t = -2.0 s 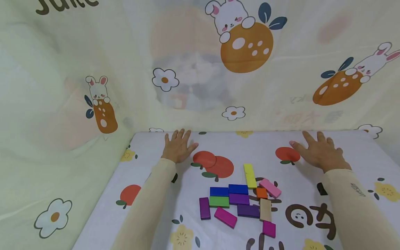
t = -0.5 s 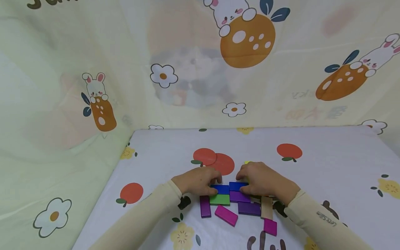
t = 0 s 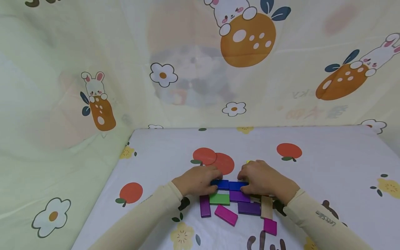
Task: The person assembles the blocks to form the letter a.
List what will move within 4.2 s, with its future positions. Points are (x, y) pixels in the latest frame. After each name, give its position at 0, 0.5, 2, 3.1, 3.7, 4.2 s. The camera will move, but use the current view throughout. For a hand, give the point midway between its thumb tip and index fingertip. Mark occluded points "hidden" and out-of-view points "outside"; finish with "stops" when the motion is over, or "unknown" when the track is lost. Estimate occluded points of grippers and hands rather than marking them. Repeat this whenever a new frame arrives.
blue rectangular block: (220, 185) (220, 182) (223, 174) (227, 164) (229, 158) (226, 157)
blue rectangular block: (238, 186) (238, 186) (240, 172) (243, 164) (245, 157) (244, 159)
left hand: (225, 182) (226, 180) (228, 175) (232, 164) (233, 159) (230, 158)
right hand: (245, 184) (245, 185) (247, 173) (249, 164) (251, 157) (250, 159)

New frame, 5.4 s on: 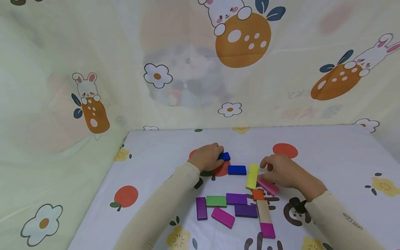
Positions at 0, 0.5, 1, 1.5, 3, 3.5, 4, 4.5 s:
blue rectangular block: (224, 157) (224, 157) (223, 157) (223, 155) (227, 150) (229, 148) stops
light pink block: (268, 186) (266, 181) (269, 171) (265, 160) (251, 149) (248, 147) (246, 145) (245, 144)
left hand: (228, 158) (229, 155) (227, 156) (228, 155) (230, 150) (232, 147) stops
right hand: (263, 173) (270, 182) (273, 172) (269, 160) (257, 149) (255, 146) (254, 145) (252, 144)

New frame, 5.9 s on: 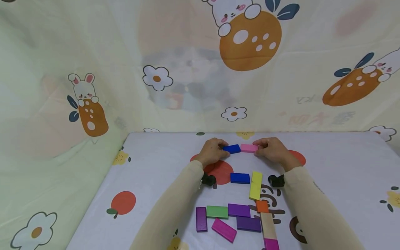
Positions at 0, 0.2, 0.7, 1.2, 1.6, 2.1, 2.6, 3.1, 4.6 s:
left hand: (235, 149) (235, 149) (235, 149) (234, 149) (234, 149) (234, 149) (234, 149) (234, 149) (238, 173)
right hand: (258, 148) (257, 148) (257, 148) (257, 148) (257, 148) (257, 148) (257, 148) (257, 148) (260, 179)

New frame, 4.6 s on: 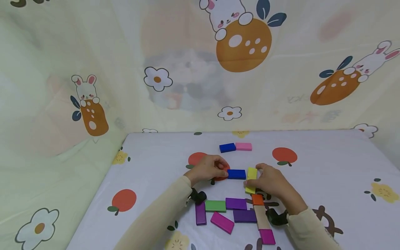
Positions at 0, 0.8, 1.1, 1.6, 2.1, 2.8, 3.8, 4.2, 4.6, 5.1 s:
yellow block: (251, 179) (253, 178) (256, 173) (259, 164) (259, 158) stops
right hand: (255, 174) (257, 175) (262, 171) (264, 163) (264, 158) (263, 155) stops

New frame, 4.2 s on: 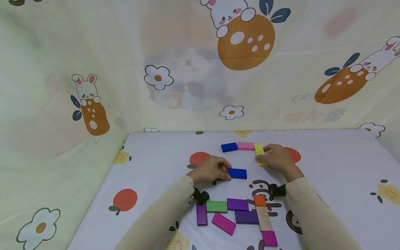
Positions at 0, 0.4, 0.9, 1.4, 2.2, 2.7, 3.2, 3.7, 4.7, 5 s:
blue rectangular block: (238, 174) (237, 174) (237, 174) (237, 173) (240, 173) (247, 170) (244, 169) (232, 167) (236, 166) (236, 166)
bright purple block: (238, 204) (238, 204) (238, 204) (238, 204) (238, 204) (238, 204) (238, 204) (238, 204) (239, 203) (246, 195)

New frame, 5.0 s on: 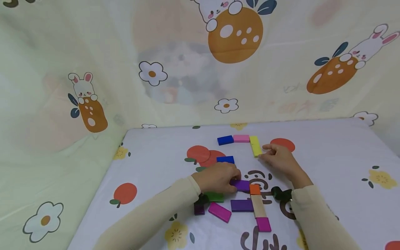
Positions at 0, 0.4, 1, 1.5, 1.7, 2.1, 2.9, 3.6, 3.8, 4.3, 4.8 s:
bright purple block: (241, 185) (248, 161) (245, 161) stops
left hand: (243, 184) (250, 161) (248, 160) (244, 161) (244, 161) (244, 160) (244, 160) (235, 139) (236, 139) (241, 140) (241, 140)

